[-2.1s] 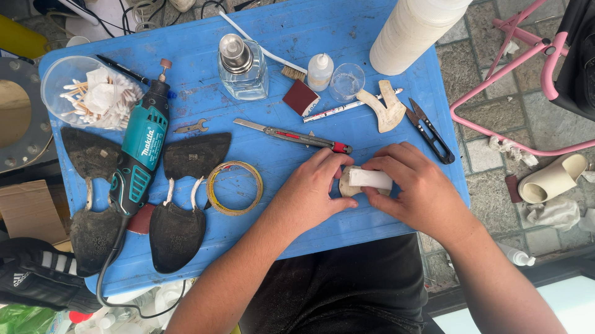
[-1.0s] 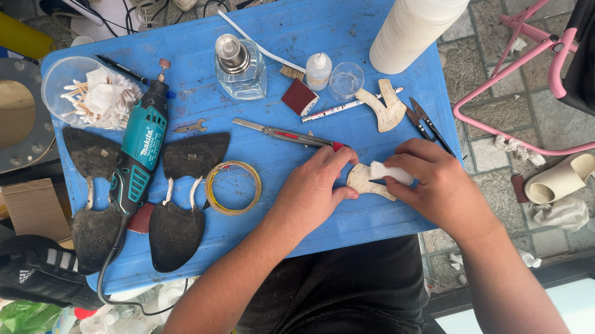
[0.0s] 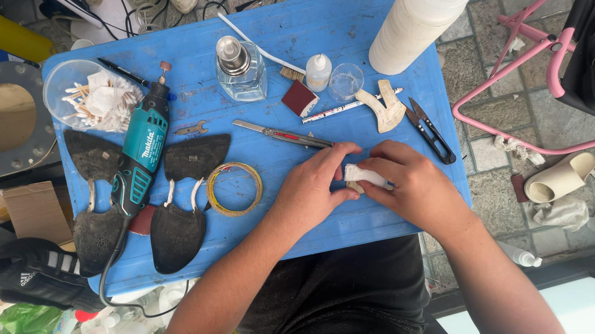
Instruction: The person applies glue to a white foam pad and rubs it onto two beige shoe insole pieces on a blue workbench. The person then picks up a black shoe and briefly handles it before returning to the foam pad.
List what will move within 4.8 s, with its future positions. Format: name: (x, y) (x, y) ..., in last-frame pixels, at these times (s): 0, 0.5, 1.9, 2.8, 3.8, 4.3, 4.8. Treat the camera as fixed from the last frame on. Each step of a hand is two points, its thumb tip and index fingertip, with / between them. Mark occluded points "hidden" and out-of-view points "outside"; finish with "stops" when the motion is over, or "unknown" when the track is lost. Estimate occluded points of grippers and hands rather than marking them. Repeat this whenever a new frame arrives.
white foam pad: (366, 175) (420, 163) (398, 189) (434, 170) (381, 177) (382, 176) (375, 160)
beige Y-shaped insole piece: (354, 185) (369, 179) (364, 181) (361, 168) (305, 27) stops
left hand: (359, 200)/(359, 151) (360, 200)/(365, 162) (358, 177)/(352, 167) (360, 189)/(342, 164) (304, 68)/(292, 67) (400, 190)/(373, 152) (369, 177)/(375, 142)
right hand: (365, 189)/(363, 166) (428, 165)/(417, 156) (396, 201)/(398, 179) (438, 178)/(436, 162) (370, 195)/(390, 169) (430, 44)/outside (444, 81)/(477, 41)

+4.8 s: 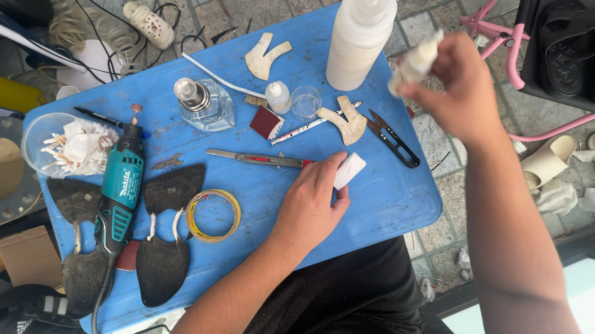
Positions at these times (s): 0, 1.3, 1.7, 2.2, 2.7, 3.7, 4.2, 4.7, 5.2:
white foam pad: (348, 171) (353, 169) (354, 169) (354, 168) (339, 162) (336, 152) (391, 160) (422, 156) (415, 176)
beige Y-shaped insole piece: (346, 122) (346, 122) (346, 122) (346, 122) (346, 122) (346, 122) (346, 122) (352, 116) (351, 186)
small glue bottle: (416, 63) (397, 151) (396, 151) (396, 151) (417, 101) hidden hidden hidden hidden
left hand: (345, 188)/(344, 154) (347, 185)/(346, 162) (347, 185)/(346, 162) (347, 184)/(346, 162) (335, 175)/(324, 150) (342, 173)/(319, 166) (384, 199)/(366, 186) (358, 133)/(340, 133) (342, 185)/(342, 181)
right hand: (400, 90)/(424, 51) (414, 156)/(401, 136) (416, 156)/(402, 136) (416, 155)/(403, 137) (409, 117)/(421, 88) (402, 142)/(407, 137) (399, 179)/(399, 170) (440, 167)/(436, 153) (441, 179)/(432, 172)

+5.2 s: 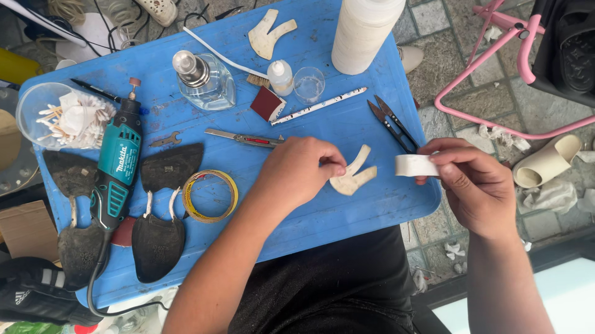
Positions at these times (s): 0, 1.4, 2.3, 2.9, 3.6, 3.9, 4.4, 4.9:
white foam pad: (416, 166) (401, 168) (409, 160) (371, 167) (409, 162) (413, 175) (402, 173) (398, 173)
beige Y-shaped insole piece: (351, 173) (357, 175) (358, 174) (355, 177) (363, 179) (362, 177) stops
left hand: (342, 172)/(342, 168) (350, 175)/(348, 168) (351, 207)/(353, 194) (376, 236)/(358, 193) (378, 239)/(354, 194) (376, 235)/(358, 189) (379, 240)/(357, 190) (383, 239)/(358, 188)
right hand: (443, 171)/(434, 162) (406, 182)/(403, 166) (411, 175)/(416, 155) (383, 180)/(376, 166) (412, 177)/(412, 158) (417, 190)/(414, 172) (408, 190)/(405, 173) (408, 187)/(404, 171)

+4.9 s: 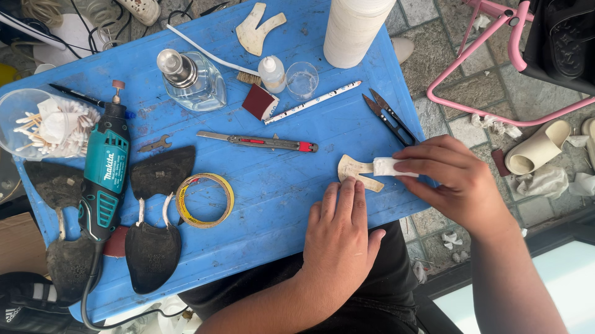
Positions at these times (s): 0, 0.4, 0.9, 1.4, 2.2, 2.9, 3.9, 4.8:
white foam pad: (395, 167) (376, 164) (361, 170) (359, 172) (358, 175) (393, 185) (388, 170) (397, 140)
beige Y-shaped insole piece: (356, 172) (352, 174) (347, 170) (347, 169) (347, 178) (359, 172) (355, 172) outside
left hand: (383, 234)/(355, 185) (389, 245)/(371, 194) (392, 240)/(370, 192) (393, 245)/(370, 194) (352, 197)/(352, 153) (351, 193)/(349, 155) (350, 192)/(341, 159) (285, 20)/(258, 6)
right hand: (406, 181)/(402, 164) (384, 182)/(383, 163) (372, 185)/(365, 168) (375, 187)/(369, 168) (365, 193)/(363, 177) (399, 203)/(398, 183) (398, 186)/(400, 168) (391, 152)/(422, 143)

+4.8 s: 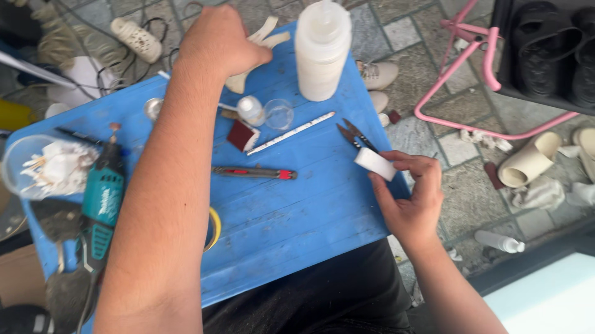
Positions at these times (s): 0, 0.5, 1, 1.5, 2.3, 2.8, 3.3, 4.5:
white foam pad: (376, 163) (410, 165) (421, 216) (385, 188) hidden hidden hidden hidden
beige Y-shaped insole piece: (265, 39) (272, 64) stops
yellow tape roll: (212, 228) (212, 228) (212, 228) (212, 228) (212, 228) (212, 228) (212, 228) (243, 200)
black two-part rubber sole: (147, 246) (147, 246) (147, 246) (147, 246) (147, 246) (147, 246) (147, 246) (137, 260)
left hand: (266, 60)/(242, 49) (262, 65)/(251, 30) (207, 241)/(199, 224) (286, 253)/(285, 239) (288, 247)/(300, 244) (286, 247)/(294, 242) (234, 245)/(183, 225) (198, 275)/(146, 258)
right hand: (372, 174)/(398, 166) (406, 171)/(438, 170) (418, 202)/(434, 206) (375, 184)/(394, 176) (367, 175)/(381, 168) (376, 170)/(386, 169) (403, 164)/(415, 176) (267, 180)/(254, 164)

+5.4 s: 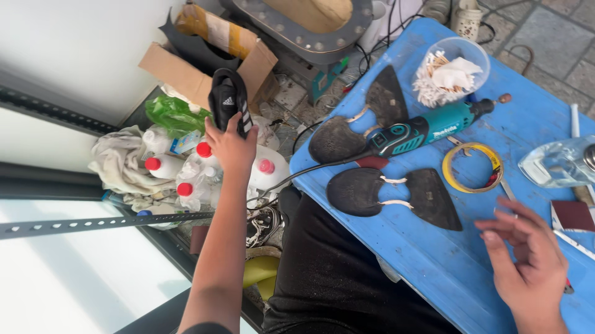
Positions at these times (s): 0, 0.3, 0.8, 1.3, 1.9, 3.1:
black Adidas shoe: (230, 102) (231, 110) (325, 234) (438, 317) (411, 321) (392, 326)
left hand: (258, 118)/(236, 100) (245, 106)/(228, 105) (266, 212)/(283, 208) (377, 208)/(401, 254) outside/(488, 283) (438, 271)/(445, 263)
right hand: (491, 234)/(500, 217) (491, 242)/(495, 254) (480, 291)/(524, 246) outside outside/(481, 287) outside/(442, 282)

